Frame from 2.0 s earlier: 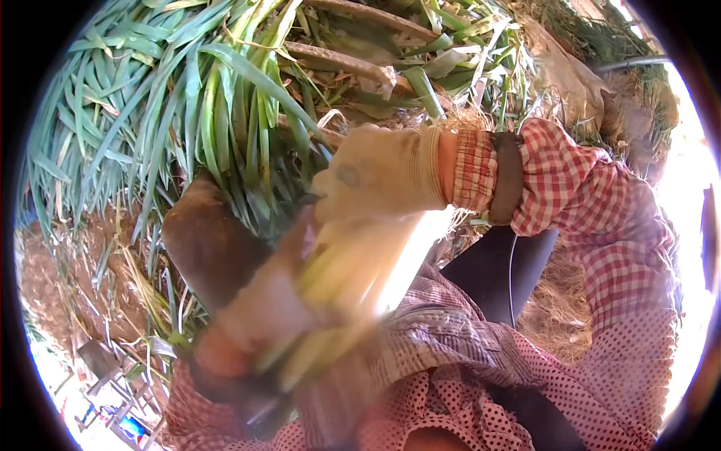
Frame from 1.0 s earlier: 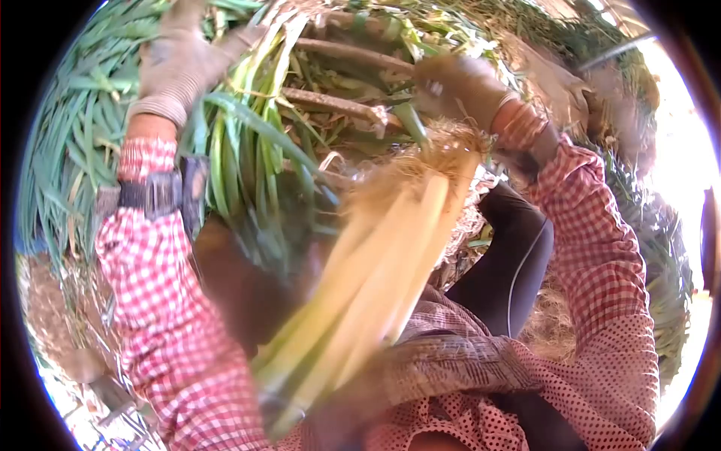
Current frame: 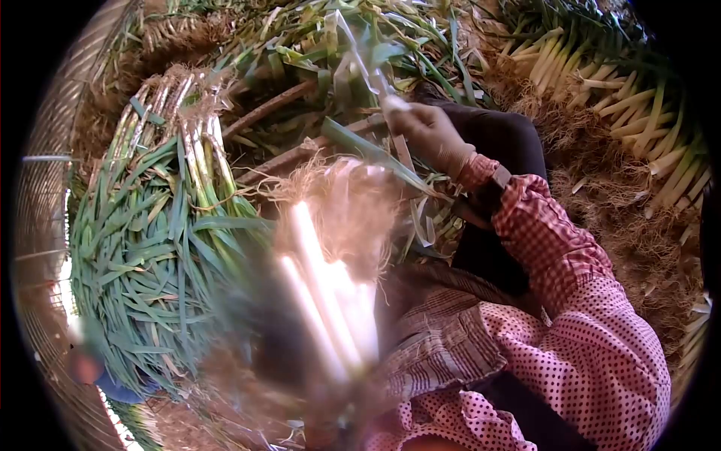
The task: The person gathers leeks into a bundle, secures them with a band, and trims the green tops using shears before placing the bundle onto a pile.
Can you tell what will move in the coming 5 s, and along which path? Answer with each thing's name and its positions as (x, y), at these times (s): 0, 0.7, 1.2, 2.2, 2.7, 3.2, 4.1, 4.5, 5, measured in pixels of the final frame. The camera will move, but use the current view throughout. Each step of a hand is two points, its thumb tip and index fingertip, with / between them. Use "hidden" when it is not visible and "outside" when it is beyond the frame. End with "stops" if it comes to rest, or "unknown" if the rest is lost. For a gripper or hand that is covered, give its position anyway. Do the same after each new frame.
bundle of peeled leeks: (338, 333) (334, 335) (334, 334) (333, 334) (336, 332) (324, 346) (337, 336) (336, 341) (340, 334)
left hand: (380, 383)/(317, 322) (350, 382)/(312, 333) unknown
right hand: (389, 110)/(381, 118) (345, 171)/(348, 164) (332, 185)/(329, 154) (307, 190)/(318, 177) (318, 249)/(322, 230) (364, 169)/(359, 140) (341, 261)/(351, 249) (371, 118)/(382, 123) (370, 132)/(372, 137)

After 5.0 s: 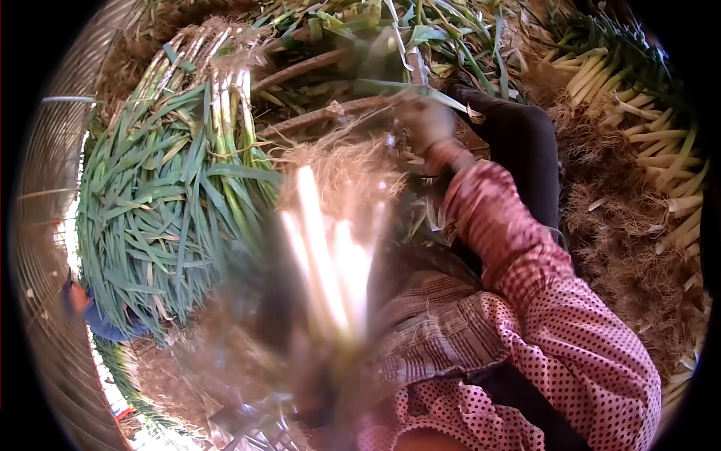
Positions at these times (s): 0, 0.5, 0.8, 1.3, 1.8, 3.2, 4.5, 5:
bundle of peeled leeks: (332, 299) (326, 317) (336, 295) (338, 299) (333, 295) (336, 391) (417, 118) (420, 110)
left hand: (344, 346)/(310, 286) (345, 366)/(308, 289) (347, 360)/(320, 278) (350, 351)/(321, 280) (348, 331)/(321, 270) (239, 312)/(232, 303) (358, 60)/(347, 61) (352, 38)/(336, 49)
right hand: (399, 104)/(399, 110) (346, 169)/(348, 151) (373, 110)/(383, 109) (349, 146)/(308, 129) (369, 80)/(362, 83) (442, 395)/(380, 353) (496, 134)/(459, 129) (499, 121)/(462, 126)

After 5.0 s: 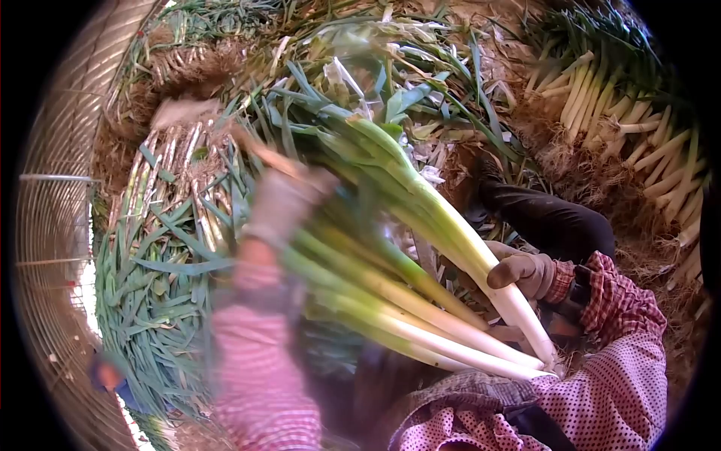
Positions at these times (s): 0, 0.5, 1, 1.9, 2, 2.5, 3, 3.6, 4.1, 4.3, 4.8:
bundle of peeled leeks: (406, 271) (415, 266) (427, 259) (368, 272) (366, 276) (363, 264) (370, 286) (388, 294) (398, 288) (402, 285) (385, 307)
left hand: (315, 171)/(303, 181) (286, 209)/(295, 200) (390, 197)/(394, 205) (230, 241)/(222, 230) (245, 227)/(241, 216) (223, 222)/(226, 222) (330, 302)/(311, 284) (413, 377)/(413, 372) (340, 329)/(348, 334) (358, 340)/(365, 345) (443, 329)/(444, 314)
right hand: (491, 280)/(454, 268) (489, 289)/(449, 261) (503, 280)/(462, 263) (466, 293)/(443, 274) (461, 292)/(441, 272) (452, 321)/(422, 238) (451, 330)/(424, 238) (446, 331)/(422, 248) (450, 324)/(435, 235) (444, 312)/(434, 224) (377, 349)/(381, 263)

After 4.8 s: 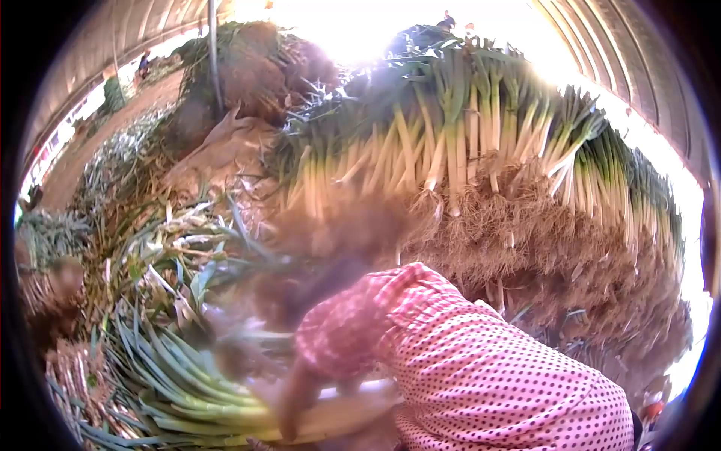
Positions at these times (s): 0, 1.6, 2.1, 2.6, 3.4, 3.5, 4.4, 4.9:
bunch of unpeeled leeks: (124, 416) (124, 416) (124, 416) outside (189, 402) (187, 402) (200, 415) (200, 415)

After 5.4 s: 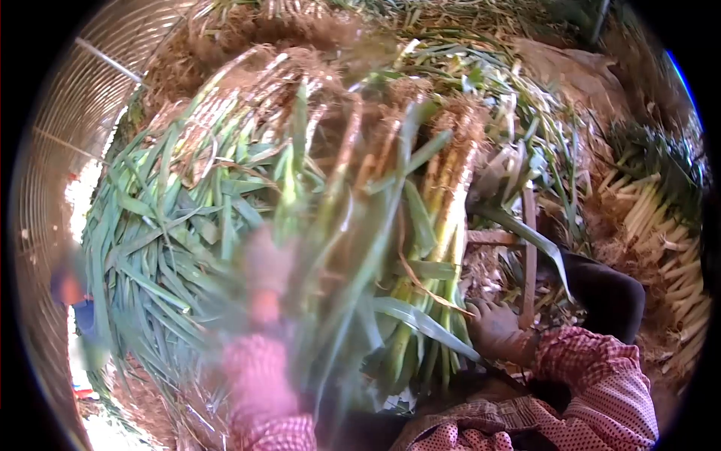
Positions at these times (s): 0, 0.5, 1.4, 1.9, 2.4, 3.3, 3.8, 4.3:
bunch of unpeeled leeks: (422, 242) (422, 242) (422, 242) (422, 242) (422, 242) (411, 227) (422, 238) (422, 238)
small bunch of unpeeled leeks: (327, 214) (364, 198) (361, 232) stops
long-handled shears: hidden hidden hidden hidden (648, 302) (551, 265) (548, 290) (515, 282)
single thin leek: hidden hidden hidden hidden hidden (458, 252) (481, 241) (468, 259)
left hand: (305, 242)/(278, 233) (378, 214)/(344, 198) (384, 195)/(358, 172) (345, 147)/(315, 146) (267, 273)/(244, 278) (440, 238)/(420, 231) (490, 258)/(469, 253) (480, 292)/(467, 278)
right hand: (470, 326)/(471, 311) (482, 342)/(475, 311) (573, 301)/(572, 296) (569, 318)/(568, 314) (644, 317)/(637, 314) (563, 276)/(562, 255) (541, 323)/(554, 277) (509, 292)/(511, 250)

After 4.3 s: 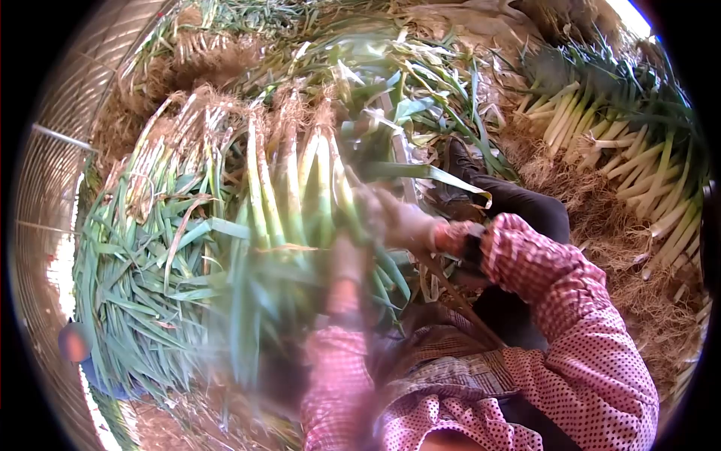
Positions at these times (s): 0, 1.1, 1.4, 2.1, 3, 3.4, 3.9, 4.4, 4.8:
long-handled shears: (389, 220) (427, 288) (410, 268) (411, 250) (401, 236) (418, 304) (403, 253) (433, 280) (415, 255)
single thin leek: (349, 214) (363, 216) (351, 211) (360, 218) (346, 233) (345, 247) (349, 277) (366, 370) outside
left hand: (368, 240)/(354, 231) (375, 232)/(344, 213) (362, 224)/(332, 209) (365, 242)/(359, 232) (351, 261)/(348, 250) (348, 266)/(352, 264) (347, 305)/(348, 296) (331, 427)/(349, 404) outside
right hand: (381, 230)/(378, 193) (426, 323)/(416, 268) (411, 297)/(404, 245) (395, 255)/(395, 209) (378, 236)/(378, 197) (431, 336)/(414, 279) (377, 244)/(377, 207) (387, 198)/(383, 187) (396, 206)/(407, 161)

